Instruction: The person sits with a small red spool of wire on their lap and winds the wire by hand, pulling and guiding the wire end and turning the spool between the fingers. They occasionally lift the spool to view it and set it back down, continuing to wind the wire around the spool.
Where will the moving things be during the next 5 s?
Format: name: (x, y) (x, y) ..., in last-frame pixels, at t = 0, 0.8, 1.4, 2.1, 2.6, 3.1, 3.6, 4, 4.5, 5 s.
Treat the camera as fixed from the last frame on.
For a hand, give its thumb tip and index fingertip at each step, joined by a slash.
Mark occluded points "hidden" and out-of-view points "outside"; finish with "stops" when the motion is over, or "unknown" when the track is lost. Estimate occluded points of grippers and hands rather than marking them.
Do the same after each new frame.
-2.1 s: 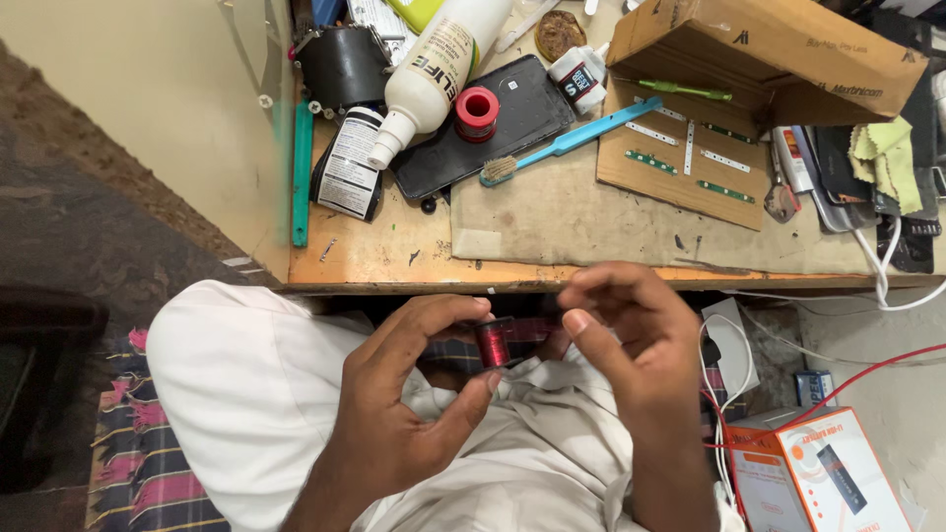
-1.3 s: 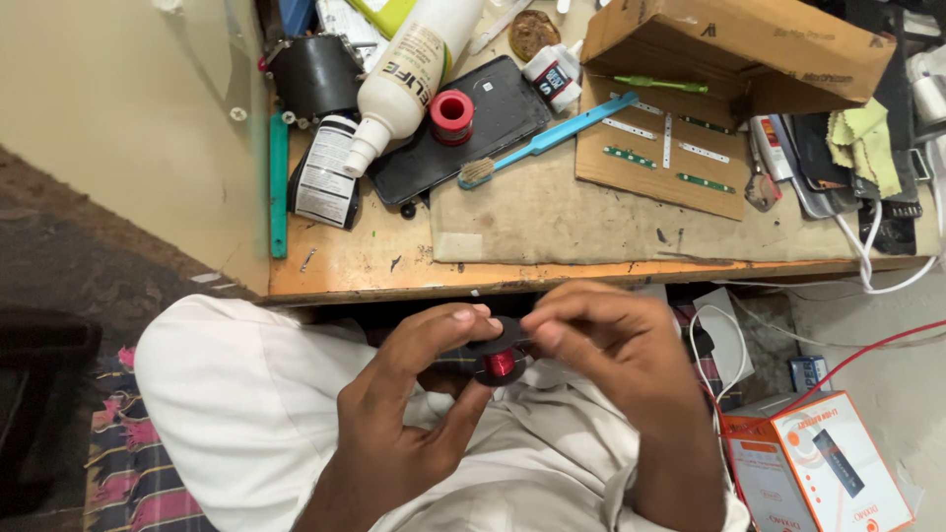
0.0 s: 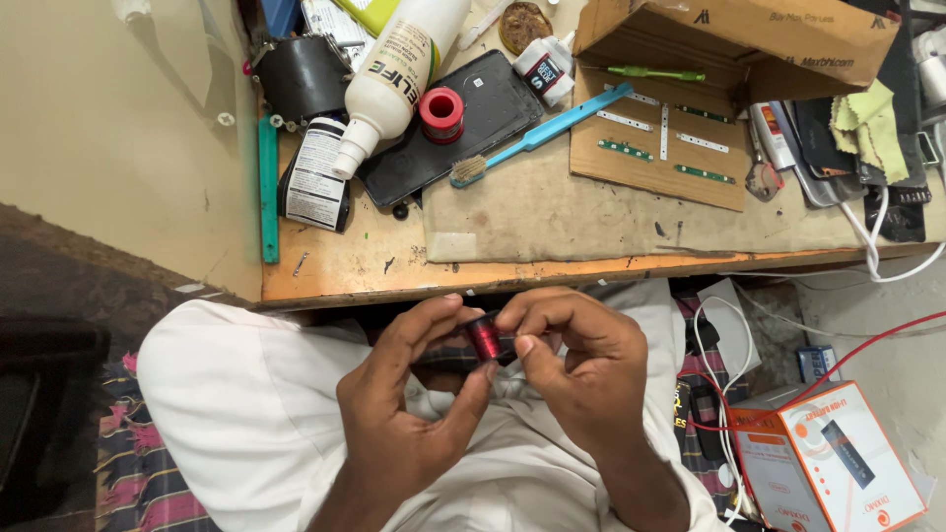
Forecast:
small black spool of red wire: (486, 338) (480, 334) (494, 354) (505, 364) (516, 370) (516, 367) (523, 374) (521, 377) (520, 364) (520, 360)
left hand: (484, 371)/(450, 298) (479, 368)/(451, 300) (490, 390)/(474, 306) (507, 389)/(501, 313) (523, 401)/(511, 315) (524, 400)/(494, 341) (526, 408)/(517, 357) (524, 409)/(519, 363) (520, 400)/(514, 356) (512, 395)/(510, 348)
right hand: (520, 341)/(524, 338) (531, 323)/(531, 305) (516, 351)/(519, 334) (526, 353)/(528, 345) (536, 361)/(539, 353) (547, 366)/(542, 346) (537, 375)/(534, 356) (537, 373)/(538, 365) (539, 360)/(543, 357) (555, 359)/(558, 340)

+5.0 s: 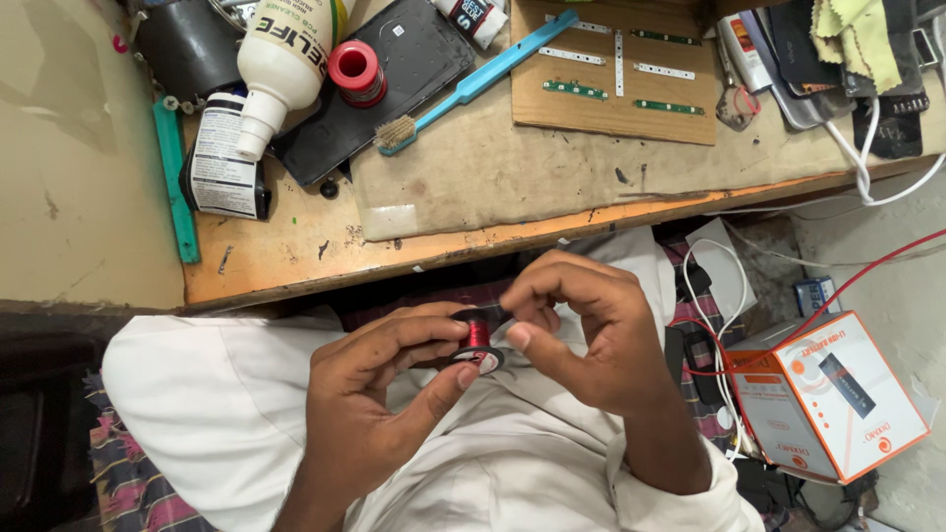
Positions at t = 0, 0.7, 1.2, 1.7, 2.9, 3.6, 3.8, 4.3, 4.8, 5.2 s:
small black spool of red wire: (476, 335) (474, 332) (462, 339) (457, 336) (452, 331) (409, 322) (405, 320) (430, 333) (452, 343) (466, 344)
left hand: (471, 373)/(464, 324) (463, 367)/(453, 320) (446, 370)/(442, 324) (435, 363)/(421, 305) (435, 361)/(426, 283) (381, 347)/(398, 271) (378, 354)/(401, 270) (436, 371)/(442, 307) (489, 373)/(471, 305) (493, 381)/(453, 337)
right hand: (515, 330)/(516, 309) (532, 328)/(533, 328) (592, 318)/(570, 276) (579, 333)/(567, 342) (560, 359)/(550, 264) (515, 346)/(503, 349) (522, 332)/(502, 334) (545, 329)/(532, 332) (571, 323)/(557, 327) (587, 322)/(573, 325)

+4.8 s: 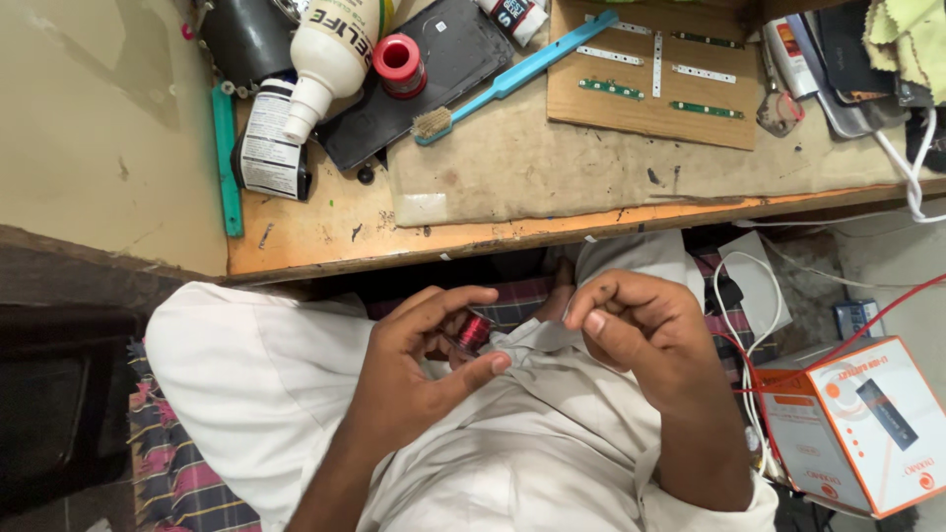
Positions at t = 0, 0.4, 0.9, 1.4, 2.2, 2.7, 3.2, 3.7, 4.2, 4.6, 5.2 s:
small black spool of red wire: (473, 332) (486, 335) (469, 336) (477, 340) (500, 349) (507, 351) (519, 351) (518, 359) (519, 359) (515, 349) (518, 351)
left hand: (507, 365)/(494, 298) (512, 372)/(475, 327) (510, 372)/(455, 324) (519, 382)/(461, 331) (534, 399)/(489, 336) (532, 405)/(482, 344) (517, 395)/(493, 347) (502, 381)/(487, 362) (502, 380)/(480, 349) (499, 376)/(480, 342) (501, 375)/(474, 327)
right hand: (593, 321)/(579, 324) (609, 321)/(595, 324) (597, 359)/(587, 368) (557, 363)/(566, 277) (529, 364)/(537, 347) (528, 373)/(539, 356) (535, 367)/(552, 350) (552, 387)/(565, 368) (547, 380)/(561, 365) (546, 384)/(550, 369) (550, 376)/(552, 364)

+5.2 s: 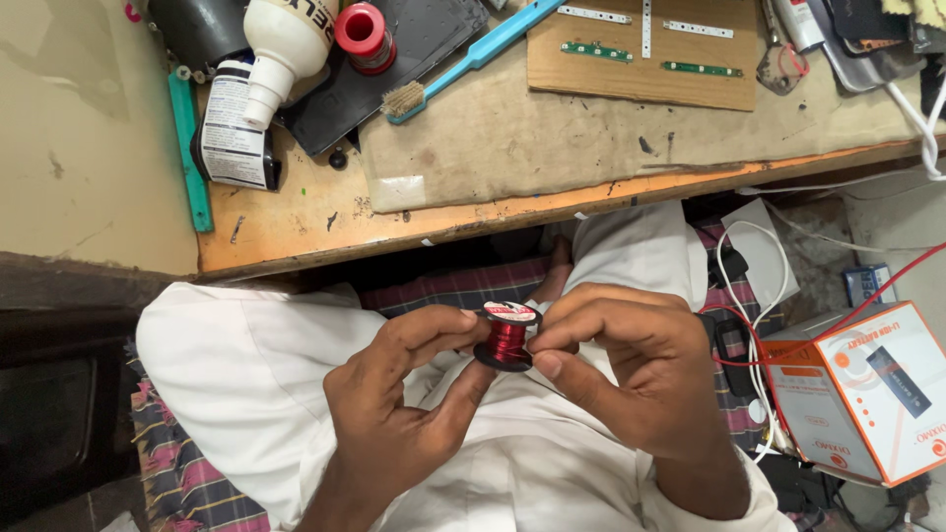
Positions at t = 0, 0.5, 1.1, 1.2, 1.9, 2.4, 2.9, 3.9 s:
left hand: (491, 362)/(459, 314) (486, 363)/(461, 323) (491, 363)/(472, 345) (495, 360)/(471, 352) (504, 371)/(471, 340) (505, 368)/(472, 333) (507, 371)/(478, 339) (518, 386)/(481, 360)
right hand: (541, 362)/(542, 350) (544, 359)/(539, 346) (545, 350)/(542, 341) (545, 350)/(541, 338) (550, 349)/(535, 335) (549, 347)/(538, 321) (552, 361)/(554, 342) (555, 368)/(557, 350)

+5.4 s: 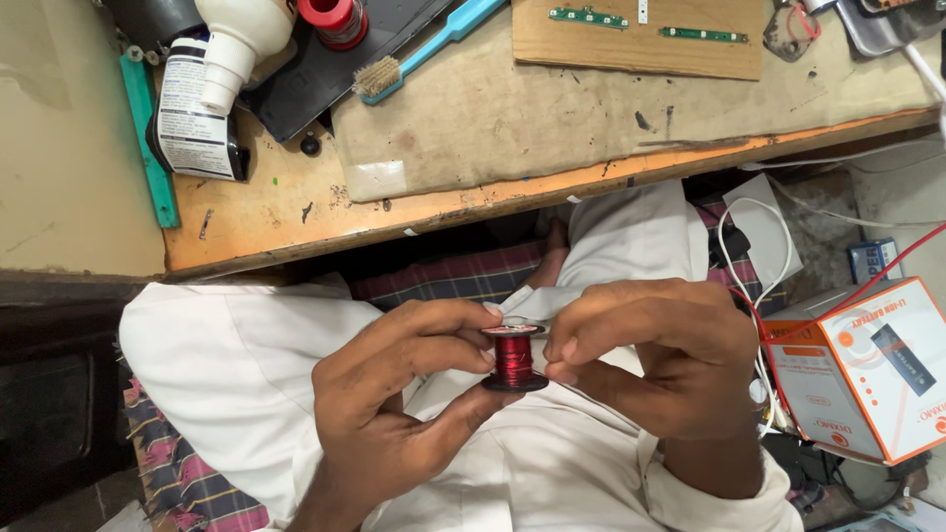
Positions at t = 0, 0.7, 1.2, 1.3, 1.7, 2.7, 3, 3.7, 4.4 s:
small black spool of red wire: (513, 358) (504, 357) (506, 356) (506, 356) (507, 354) (504, 346) (502, 342) (501, 338) (455, 330)
left hand: (510, 389)/(483, 356) (507, 394)/(473, 363) (508, 391)/(474, 361) (508, 393)/(475, 364) (508, 390)/(474, 360) (509, 377)/(476, 349) (508, 375)/(472, 347) (506, 373)/(469, 341) (431, 335)/(438, 317)
right hand: (553, 369)/(572, 346) (552, 374)/(553, 346) (548, 373)/(548, 343) (548, 368)/(547, 340) (550, 368)/(552, 347) (562, 362)/(565, 348) (561, 358)/(564, 344) (546, 345)/(550, 329) (803, 266)/(806, 248)

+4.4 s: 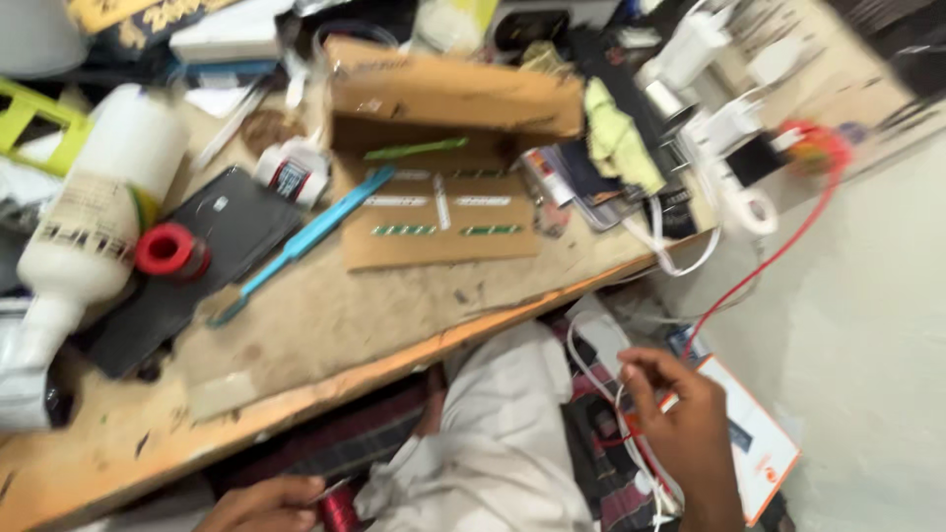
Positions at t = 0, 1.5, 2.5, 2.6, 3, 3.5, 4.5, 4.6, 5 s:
small black spool of red wire: (340, 508) (259, 501) (358, 472) (340, 479) (298, 484) (328, 460) (345, 505) (351, 508) (355, 511)
left hand: (313, 522)/(319, 499) (267, 461)/(255, 434) (364, 506)/(322, 475) (358, 511)/(304, 484) (319, 514)/(261, 495) (328, 453)/(291, 434) (361, 528)/(301, 503) outside/(304, 509) outside/(308, 507)
right hand: (622, 374)/(620, 358) outside/(624, 520) (568, 443)/(583, 434) (474, 441)/(482, 413) (461, 380)/(463, 371) (462, 408)/(461, 373) (449, 473)/(437, 433) (423, 507)/(407, 465) (416, 493)/(398, 469)

